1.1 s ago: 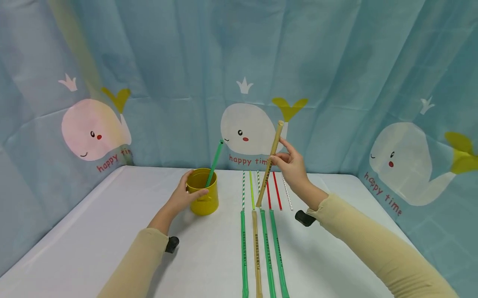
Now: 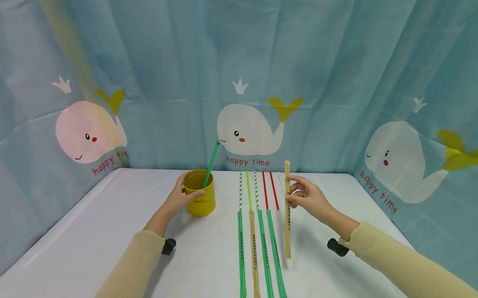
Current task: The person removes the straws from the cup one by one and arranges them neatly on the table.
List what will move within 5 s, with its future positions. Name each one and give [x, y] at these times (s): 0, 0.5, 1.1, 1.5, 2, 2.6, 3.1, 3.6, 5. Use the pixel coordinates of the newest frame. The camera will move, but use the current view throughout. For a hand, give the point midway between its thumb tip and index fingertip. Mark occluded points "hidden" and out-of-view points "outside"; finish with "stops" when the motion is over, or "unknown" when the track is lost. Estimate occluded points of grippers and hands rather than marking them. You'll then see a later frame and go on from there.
tan paper-wrapped straw: [288, 210] [292, 238] [292, 253] [288, 254] stops
green wrapped straw: [210, 166] [210, 166] [210, 166] [210, 166] [210, 166] [210, 166] [210, 166] [210, 166] [228, 156]
right hand: [282, 189] [282, 215] [278, 233] [278, 234] [278, 233] [260, 198] [227, 172] [211, 163] [224, 145]

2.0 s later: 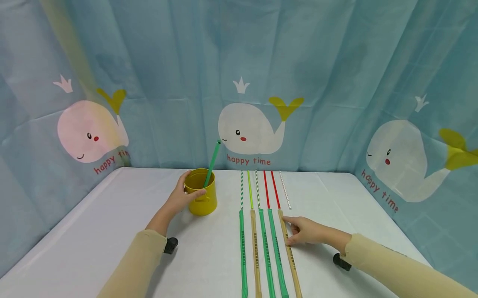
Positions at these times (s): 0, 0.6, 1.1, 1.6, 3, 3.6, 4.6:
green wrapped straw: [211, 166] [211, 166] [211, 166] [211, 166] [229, 155] [255, 156] [290, 199]
right hand: [279, 232] [261, 197] [229, 171] [212, 162] [225, 145] [249, 140] [282, 179]

